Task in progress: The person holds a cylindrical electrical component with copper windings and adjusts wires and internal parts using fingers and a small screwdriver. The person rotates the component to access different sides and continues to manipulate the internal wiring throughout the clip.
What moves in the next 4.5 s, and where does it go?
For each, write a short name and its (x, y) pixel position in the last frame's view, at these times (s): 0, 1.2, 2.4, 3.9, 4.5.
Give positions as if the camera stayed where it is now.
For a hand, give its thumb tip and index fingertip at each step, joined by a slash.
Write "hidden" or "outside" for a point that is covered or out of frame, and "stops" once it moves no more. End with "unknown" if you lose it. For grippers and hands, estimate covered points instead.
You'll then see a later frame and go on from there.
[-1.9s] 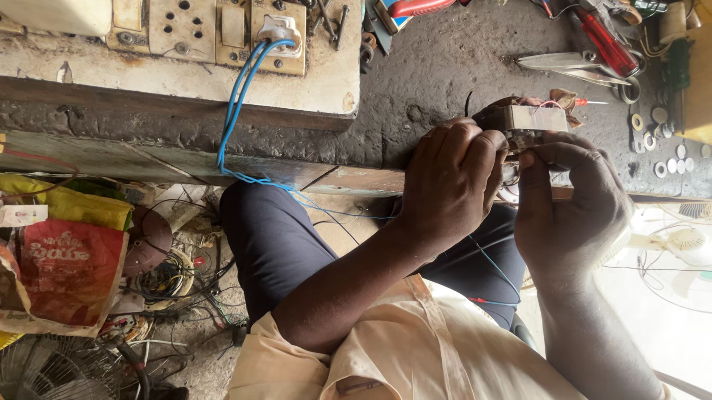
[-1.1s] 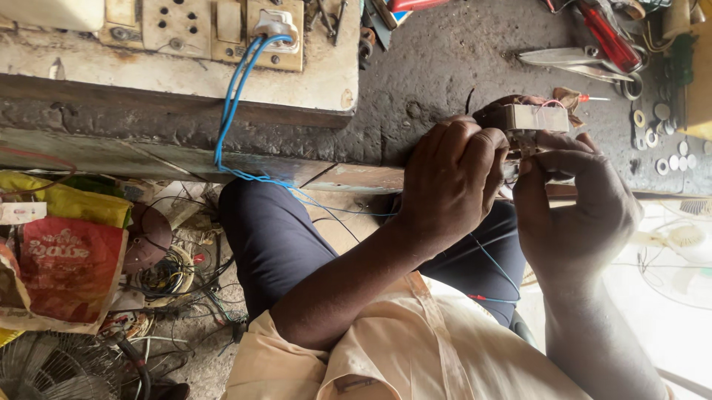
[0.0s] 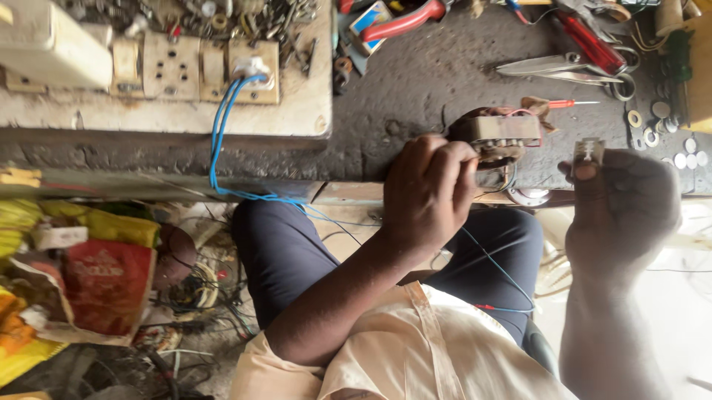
motor stator with copper windings: (497, 136) (500, 137) (500, 127) (550, 148) (520, 152)
double-edge razor blade: (589, 153) (629, 117) stops
left hand: (473, 159)/(466, 153) (473, 157)/(485, 103) (477, 146)/(485, 97) (523, 166)/(575, 117) (513, 160)/(546, 112)
right hand: (586, 167)/(606, 164) (532, 201)/(549, 180) (530, 198)/(546, 176) (549, 179)/(562, 156) (522, 172)/(541, 157)

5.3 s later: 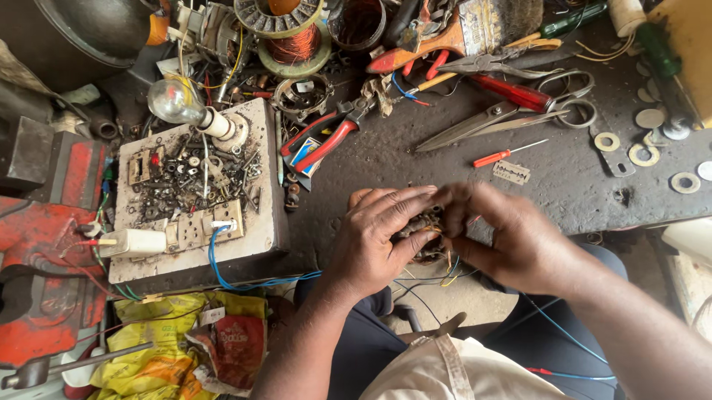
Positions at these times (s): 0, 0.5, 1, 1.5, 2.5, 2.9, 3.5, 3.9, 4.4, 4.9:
motor stator with copper windings: (426, 231) (428, 242) (415, 248) (416, 248) (420, 245) (425, 241) (423, 243) stops
left hand: (433, 234)/(431, 193) (430, 243)/(441, 206) (429, 245)/(450, 216) (428, 245)/(447, 222) (429, 240)/(444, 213) (431, 308)/(432, 196) (434, 290)/(424, 189) (436, 291)/(422, 192) stops
right hand: (451, 244)/(438, 205) (464, 243)/(462, 200) (453, 259)/(463, 230) (455, 263)/(458, 246) (458, 276)/(469, 243) (450, 277)/(465, 216) (444, 274)/(470, 218) (452, 274)/(468, 213) (455, 251)/(464, 196) (447, 260)/(450, 220)

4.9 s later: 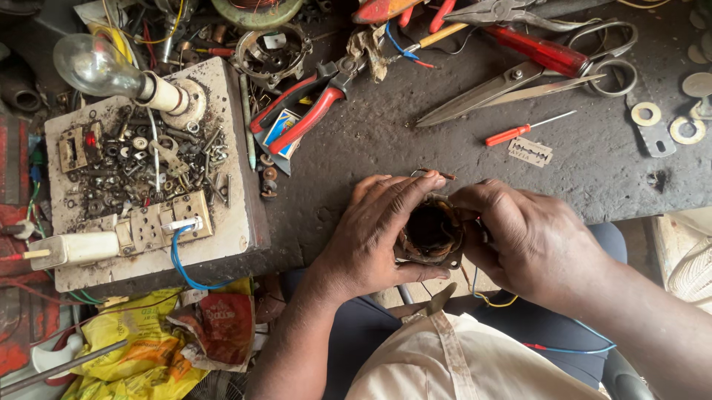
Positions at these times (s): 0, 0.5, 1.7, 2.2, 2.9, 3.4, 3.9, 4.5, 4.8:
motor stator with copper windings: (431, 229) (429, 226) (455, 252) (459, 258) (472, 248) (473, 245) (453, 249) (465, 269) (480, 267)
left hand: (446, 278)/(432, 174) (439, 277)/(419, 167) (456, 265)/(498, 222) (468, 276)/(510, 237) (465, 287)/(495, 204) (463, 285)/(493, 202) (439, 290)/(461, 206) (442, 284)/(485, 258) (453, 292)/(499, 266)
right hand: (459, 243)/(466, 201) (464, 230)/(485, 210) (474, 280)/(478, 263) (466, 280)/(469, 261) (464, 282)/(468, 264) (476, 283)/(483, 256) (487, 292)/(479, 260) (476, 289)/(465, 264) (471, 290)/(463, 265)

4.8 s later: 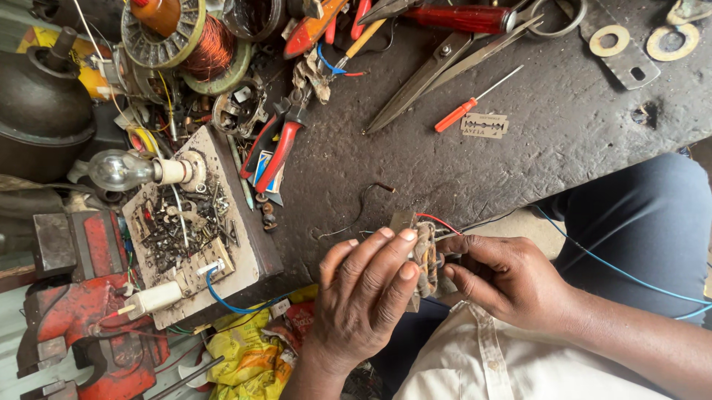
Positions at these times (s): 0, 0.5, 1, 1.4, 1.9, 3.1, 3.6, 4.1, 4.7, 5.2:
motor stator with copper windings: (414, 261) (414, 262) (412, 262) (413, 260) (411, 263) (410, 248) (409, 245) (410, 252) (407, 252) (408, 258)
left hand: (409, 285)/(409, 262) (407, 282)/(405, 260) (410, 282)/(397, 259) (410, 282)/(394, 257) (416, 285)/(387, 252) (432, 287)/(394, 209) (426, 285)/(386, 207) (431, 288)/(393, 211) (429, 291)/(381, 217) (425, 290)/(383, 233)
right hand: (451, 275)/(441, 252) (453, 289)/(433, 257) (453, 288)/(441, 249) (463, 293)/(445, 261) (447, 298)/(430, 256) (449, 286)/(433, 226) (465, 292)/(451, 241) (451, 294)/(430, 238) (458, 280)/(450, 248) (451, 268)/(447, 250)

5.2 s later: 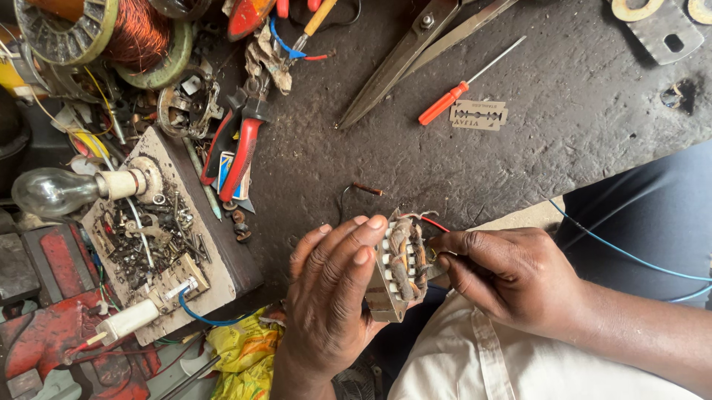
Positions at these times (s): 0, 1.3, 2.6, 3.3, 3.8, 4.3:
motor stator with copper windings: (396, 267) (343, 245) (355, 227) (343, 233) (349, 229) (341, 238)
left hand: (419, 295)/(363, 248) (362, 287)/(306, 191) (385, 280)/(308, 187) (383, 283)/(301, 189) (381, 281)/(297, 188) (379, 286)/(301, 195)
right hand: (447, 266)/(441, 245) (390, 249)/(379, 207) (402, 236)/(397, 214) (385, 239)/(370, 203) (404, 232)/(389, 211) (407, 240)/(400, 208)

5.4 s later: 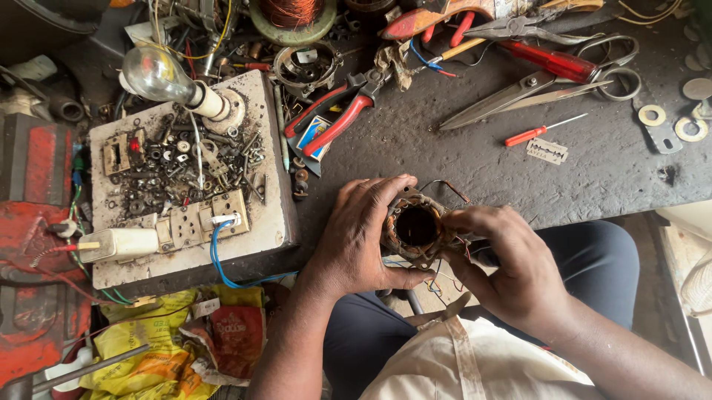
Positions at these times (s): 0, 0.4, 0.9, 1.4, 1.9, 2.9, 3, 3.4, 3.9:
motor stator with copper windings: (415, 227) (420, 228) (429, 232) (442, 230) (442, 230) (421, 228) (417, 226) stops
left hand: (430, 277)/(405, 175) (432, 280)/(409, 177) (439, 280)/(420, 179) (432, 266)/(436, 240) (434, 263)/(446, 245) (425, 260)/(430, 245) (422, 259)/(426, 244) (418, 262)/(420, 245) (418, 263)/(422, 245)
right hand: (452, 258)/(457, 227) (460, 260)/(476, 235) (457, 260)/(473, 247) (472, 278)/(474, 254) (471, 279)/(469, 253) (469, 263)/(441, 245) (468, 260)/(439, 244) (464, 257)/(435, 243) (460, 255)/(432, 243)

